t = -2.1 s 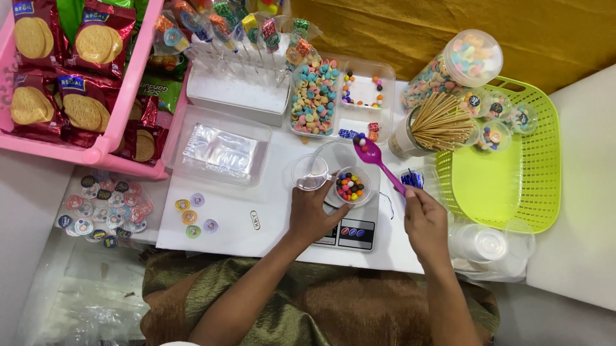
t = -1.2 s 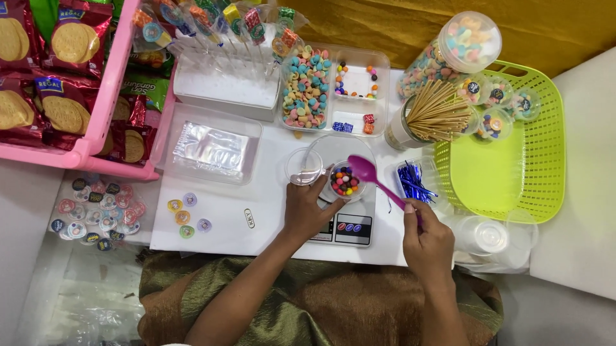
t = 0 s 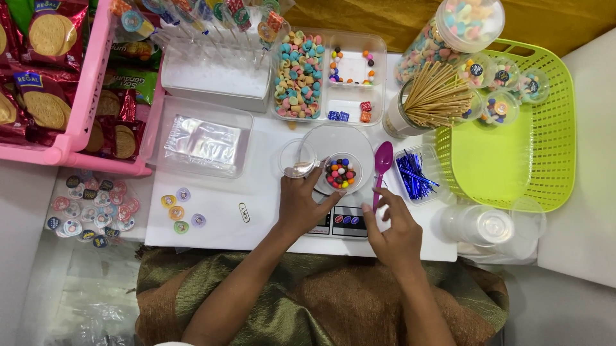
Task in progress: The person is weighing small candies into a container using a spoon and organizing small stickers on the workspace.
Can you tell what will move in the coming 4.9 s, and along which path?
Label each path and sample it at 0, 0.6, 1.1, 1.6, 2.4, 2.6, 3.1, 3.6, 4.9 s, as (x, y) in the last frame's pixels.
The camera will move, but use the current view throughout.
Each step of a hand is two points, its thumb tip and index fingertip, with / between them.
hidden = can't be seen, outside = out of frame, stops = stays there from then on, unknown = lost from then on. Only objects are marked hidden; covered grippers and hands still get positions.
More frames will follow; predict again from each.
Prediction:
clear lidded cup of colorful candies: (341, 174) (338, 173) (340, 174) (341, 178) (337, 203) (340, 211) stops
left hand: (342, 192)/(327, 170) (330, 184)/(324, 161) (344, 198)/(337, 168) (341, 194)/(336, 169) (339, 193)/(335, 201) (345, 199)/(335, 205) (342, 191)/(336, 207) (330, 183)/(329, 201) (350, 197)/(336, 204)
right hand: (365, 204)/(376, 189) (342, 193)/(354, 168) (341, 192)/(353, 168) (359, 189)/(366, 163) (349, 195)/(336, 179) (353, 196)/(341, 208) (354, 193)/(340, 208) (344, 203)/(333, 197) (358, 198)/(341, 208)

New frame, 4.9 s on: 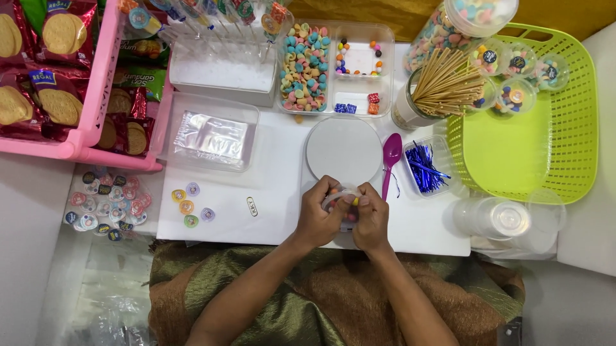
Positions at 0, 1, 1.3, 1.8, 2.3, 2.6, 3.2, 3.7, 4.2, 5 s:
clear lidded cup of colorful candies: (345, 206) (344, 207) (338, 193) (344, 165) stops
round purple sticker: (207, 214) (207, 214) (207, 214) (207, 214) (207, 214) (207, 214) (202, 215) hidden hidden (333, 183)
left hand: (354, 194)/(341, 201) (341, 190)/(337, 200) (323, 174)/(333, 187) (324, 172)/(314, 154) (203, 206)/(201, 190) (201, 215)/(200, 201) (202, 220)/(202, 208) (203, 217)/(200, 214) (200, 218)/(195, 219) (324, 185)/(319, 181)
right hand: (363, 195)/(347, 205) (359, 195)/(343, 208) (343, 201)/(348, 170) (340, 182)/(359, 163) stops

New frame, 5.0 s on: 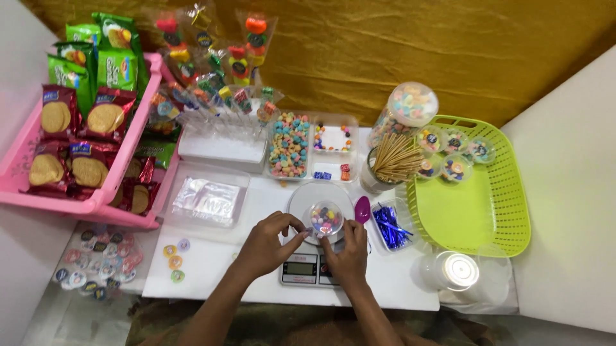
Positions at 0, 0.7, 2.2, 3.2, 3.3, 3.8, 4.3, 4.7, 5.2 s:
clear lidded cup of colorful candies: (325, 220) (320, 222) (314, 220) (317, 220) (316, 220) (321, 220) (326, 222) (323, 213) (309, 211)
round purple sticker: (309, 232) (310, 216) (320, 211) (318, 210) (317, 210) (320, 215) (323, 219) (322, 208) (307, 203)
left hand: (304, 237)/(300, 234) (311, 220)/(309, 213) (322, 234)/(315, 204) (324, 235)/(318, 211) (324, 234)/(318, 213) (326, 239)/(319, 221) (326, 243)/(318, 215) (312, 226)/(310, 207) (301, 221)/(291, 190)
right hand: (321, 237)/(339, 220) (336, 245)/(350, 212) (323, 213)/(327, 209) (320, 213)/(321, 209) (321, 214)/(322, 209) (321, 216)/(332, 198) (323, 219)/(332, 201) (332, 215)/(341, 199) (320, 221)/(327, 200)

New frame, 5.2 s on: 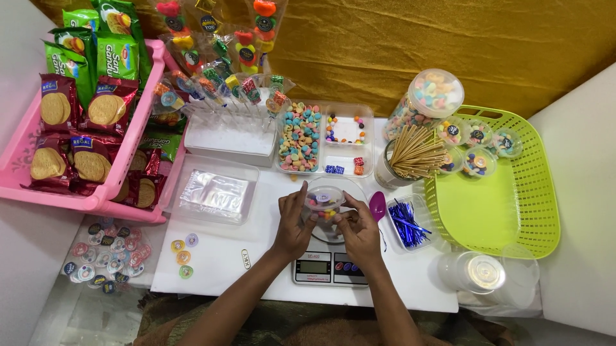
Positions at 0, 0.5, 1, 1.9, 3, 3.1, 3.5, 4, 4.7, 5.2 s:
clear lidded cup of colorful candies: (324, 204) (321, 202) (327, 208) (331, 205) (327, 217) (330, 217) (328, 213) (331, 212) (509, 197) (514, 180)
round purple sticker: (323, 196) hidden hidden (333, 205) (328, 215) (332, 214) (330, 211) (334, 210) hidden hidden
left hand: (316, 214)/(306, 183) (320, 216)/(319, 200) (325, 214)/(316, 183) (320, 224)/(316, 187) (338, 234)/(309, 207) (336, 230)/(314, 206) (329, 226)/(312, 203) (329, 225)/(315, 203) (344, 240)/(328, 212) (344, 241)/(328, 213)
right hand: (336, 214)/(343, 193) (327, 220)/(340, 194) (332, 218)/(340, 199) (333, 219)/(332, 219) (313, 238)/(339, 194) (312, 236)/(340, 196) (312, 229)/(344, 194) (318, 224)/(345, 195) (498, 211)/(514, 192) (513, 192)/(516, 183)

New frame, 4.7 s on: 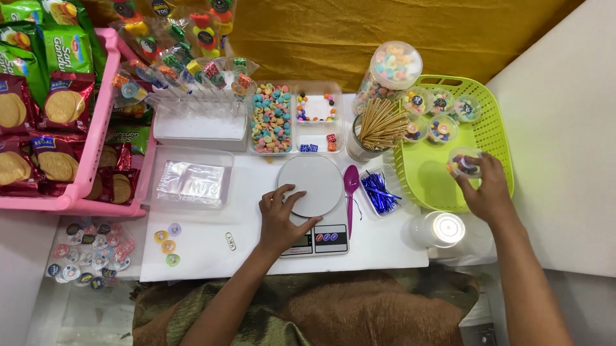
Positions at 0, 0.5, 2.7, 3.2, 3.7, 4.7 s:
clear lidded cup of colorful candies: (465, 164) (472, 148) (479, 140) stops
empty clear cup with hinged lid: (445, 230) (445, 230) (448, 244) (453, 241) (462, 241) (469, 248)
right hand: (458, 178)/(471, 160) (473, 159)/(476, 150) (429, 237)/(445, 224) (430, 232)/(446, 221) (449, 233)/(466, 219) (470, 249)/(494, 233)

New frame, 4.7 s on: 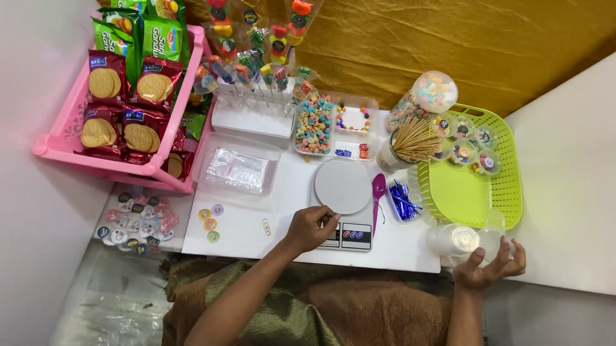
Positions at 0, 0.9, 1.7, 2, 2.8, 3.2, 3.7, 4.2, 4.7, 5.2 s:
purple plastic spoon: (377, 196) (377, 196) (377, 196) (377, 196) (377, 196) (375, 197) (380, 195) (361, 143) (358, 120) (360, 119)
empty clear cup with hinged lid: (484, 246) (478, 244) (342, 215) (339, 206) (344, 200) (336, 193) stops
left hand: (338, 218)/(333, 222) (352, 240)/(349, 240) (337, 196)/(339, 192) (327, 185)/(333, 189) (351, 222)/(341, 189) (348, 210)/(326, 184) (345, 208)/(324, 184) (342, 206)/(324, 184) stops
right hand: (483, 249)/(505, 237) (467, 250)/(494, 253) (363, 212)/(361, 205) (355, 215)/(359, 197) (346, 219)/(353, 199) (375, 222)/(379, 222) (380, 219)/(384, 223) (377, 159)/(380, 159) (367, 132)/(370, 126) (377, 112)/(383, 116)

